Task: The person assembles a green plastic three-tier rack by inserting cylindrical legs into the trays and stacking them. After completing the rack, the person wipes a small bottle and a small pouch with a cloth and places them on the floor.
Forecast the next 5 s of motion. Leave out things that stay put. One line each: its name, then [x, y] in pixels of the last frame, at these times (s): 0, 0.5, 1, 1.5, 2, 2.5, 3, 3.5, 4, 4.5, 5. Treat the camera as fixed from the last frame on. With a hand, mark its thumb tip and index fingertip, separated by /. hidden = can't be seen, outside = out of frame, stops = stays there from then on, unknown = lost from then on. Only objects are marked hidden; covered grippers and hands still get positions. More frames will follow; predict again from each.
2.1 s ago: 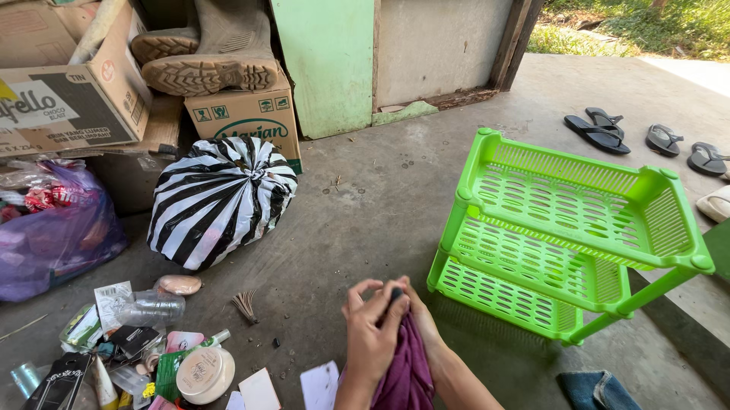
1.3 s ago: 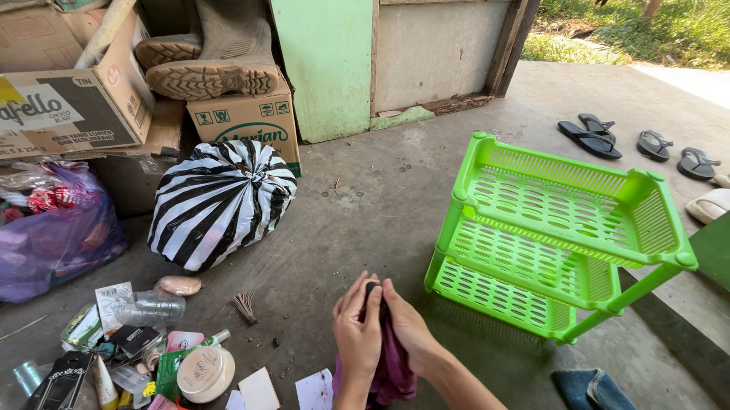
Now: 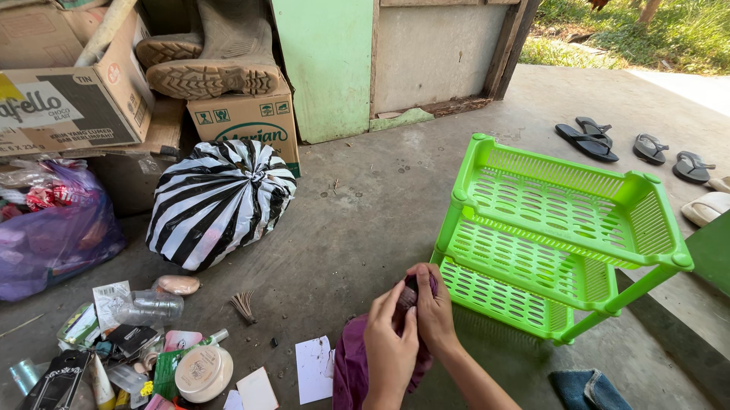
purple cloth: [356, 362] [410, 354] stops
mauve nail polish bottle with black cap: [408, 295] [409, 300] [403, 296] [427, 283] [429, 286] [427, 283] [421, 283] [407, 282] [400, 282] [406, 282] [417, 281]
left hand: [410, 308]/[398, 282] [402, 298]/[405, 292] [382, 281]/[401, 312] [433, 293]/[423, 275] [441, 301]/[431, 277] [435, 293]/[430, 283] [427, 291]/[424, 288] [391, 276]/[413, 278] [376, 273]/[407, 290] [386, 275]/[411, 283] [410, 279]/[422, 290]
right hand: [421, 268]/[410, 274] [419, 268]/[427, 301] [420, 284]/[421, 282] [451, 284]/[447, 275] [456, 275]/[452, 271] [455, 286]/[456, 267] [450, 286]/[444, 272] [442, 291]/[445, 283] [449, 290]/[453, 279] [444, 296]/[449, 278] [443, 296]/[445, 281]

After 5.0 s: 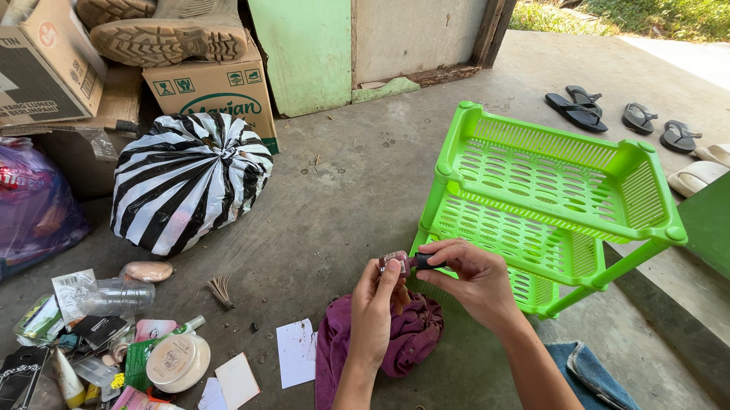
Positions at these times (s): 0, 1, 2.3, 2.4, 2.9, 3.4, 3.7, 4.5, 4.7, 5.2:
purple cloth: [395, 339] [395, 339] [395, 339] [395, 339] [395, 339] [395, 339] [395, 339] [395, 339] [395, 339] [380, 309]
mauve nail polish bottle with black cap: [399, 264] [410, 262] [418, 265] [419, 265] [411, 266] [418, 264] [417, 264] [385, 275] [360, 289] hidden
left hand: [392, 262]/[405, 273] [419, 276]/[409, 250] [413, 275]/[425, 278] [401, 273]/[427, 278] [390, 272]/[425, 274] [395, 270]/[435, 277] [396, 272]/[436, 275] [376, 274]/[390, 269] [349, 280]/[361, 279] [357, 287]/[366, 309]
right hand: [426, 278]/[429, 263] [451, 239]/[433, 256] [436, 228]/[409, 237] [444, 233]/[410, 236] [440, 234]/[405, 232] [437, 236]/[404, 231] [436, 238]/[408, 236] [403, 266]/[390, 263] [386, 306]/[398, 289] [394, 293]/[390, 272]

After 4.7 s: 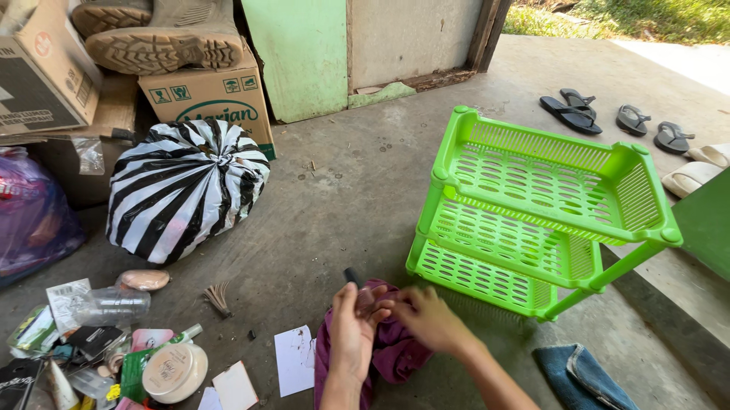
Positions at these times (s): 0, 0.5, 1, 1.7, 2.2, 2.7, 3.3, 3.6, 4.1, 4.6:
purple cloth: [383, 344] [380, 314] [398, 327] [373, 351] [373, 351] [373, 351] [373, 351] [373, 351] [386, 351] [443, 348]
mauve nail polish bottle with black cap: [360, 294] hidden hidden [397, 312] [453, 264] [441, 254] hidden hidden hidden hidden
left hand: [349, 285]/[362, 284] [358, 292]/[366, 314] [386, 303]/[390, 316] [407, 309]/[401, 292] [424, 291]/[416, 275] [423, 291]/[422, 287] [433, 252]/[419, 233] [435, 260]/[413, 238] [455, 325]/[449, 309] [555, 401]/[559, 395]
right hand: [386, 310]/[398, 294] [395, 298]/[390, 277] [412, 269]/[398, 276] [392, 292]/[385, 288] [441, 263]/[450, 257] [431, 248]/[437, 240] [437, 235]/[440, 224] [443, 242]/[443, 231] [473, 312]/[467, 305] [521, 326]/[515, 315]

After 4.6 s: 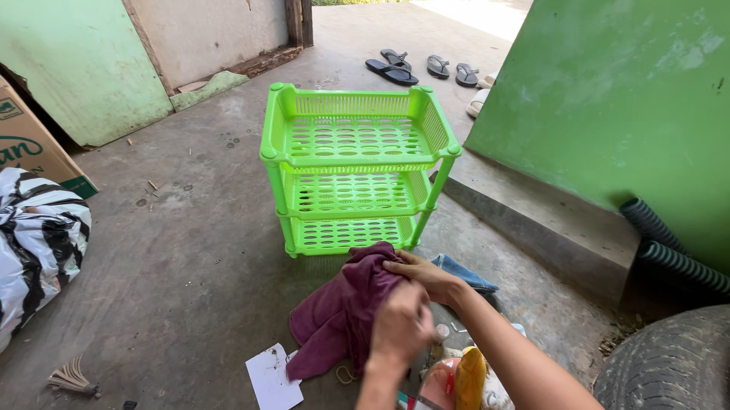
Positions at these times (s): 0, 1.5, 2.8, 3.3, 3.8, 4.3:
purple cloth: [346, 310] [310, 291] [299, 335] [301, 339] [292, 329] [287, 326]
glittery nail polish bottle with grey cap: hidden [296, 295] [250, 304] [247, 297] [244, 291] [232, 302]
left hand: [422, 305]/[423, 300] [286, 304]/[306, 298] [259, 286]/[254, 282] [246, 296]/[256, 290] [256, 290]/[243, 280] [220, 296]/[230, 284]
right hand: [385, 261]/[382, 253] [315, 242]/[301, 260] [259, 303]/[265, 292] [257, 294]/[278, 296] [257, 273]/[243, 296] [270, 258]/[268, 275]

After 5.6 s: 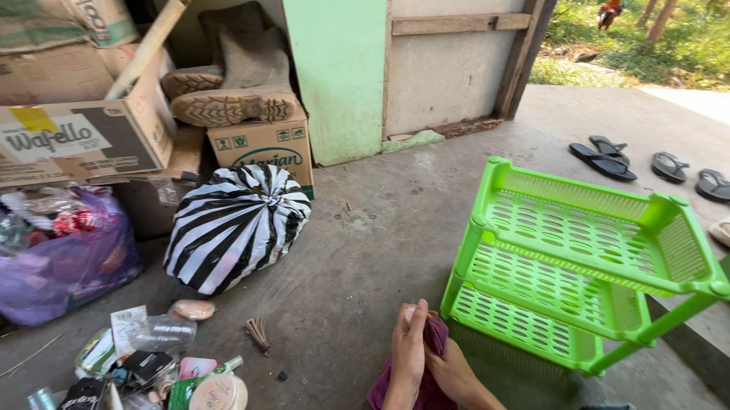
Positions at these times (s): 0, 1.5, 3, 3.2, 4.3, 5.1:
purple cloth: [424, 370] [431, 402] stops
left hand: [419, 303]/[429, 318] [415, 313]/[432, 339] [424, 307]/[440, 343] [421, 307]/[435, 329] [413, 308]/[422, 322] [423, 297]/[438, 329]
right hand: [419, 340]/[414, 330] [448, 306]/[439, 330] [443, 316]/[445, 324] [450, 315]/[439, 314] [442, 324]/[432, 313] [441, 323]/[446, 305]

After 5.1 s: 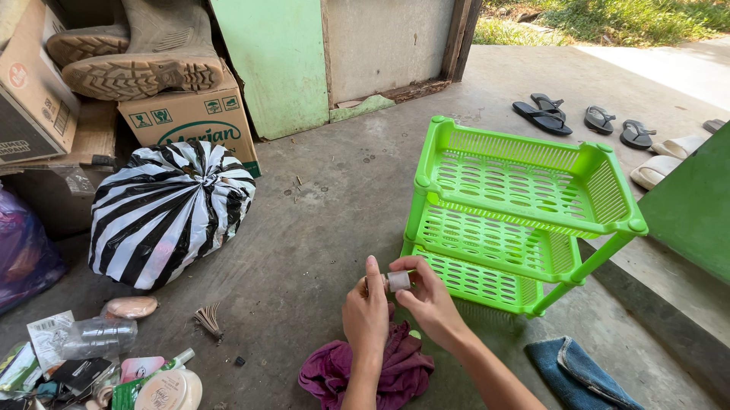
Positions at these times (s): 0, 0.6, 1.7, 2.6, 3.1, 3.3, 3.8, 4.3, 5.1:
left hand: [372, 262]/[391, 291] [362, 264]/[383, 284] [358, 267]/[379, 296] [371, 278]/[380, 288] [379, 279]/[385, 287] [392, 286]/[387, 285] [398, 292]/[389, 284] [407, 287]/[388, 279] [409, 289]/[394, 290]
right hand: [390, 287]/[394, 268] [396, 279]/[397, 266] [403, 284]/[399, 271] [408, 287]/[397, 265] [417, 289]/[407, 273] [416, 285]/[406, 269] [415, 270]/[404, 274] [422, 258]/[394, 240] [418, 255]/[396, 244]

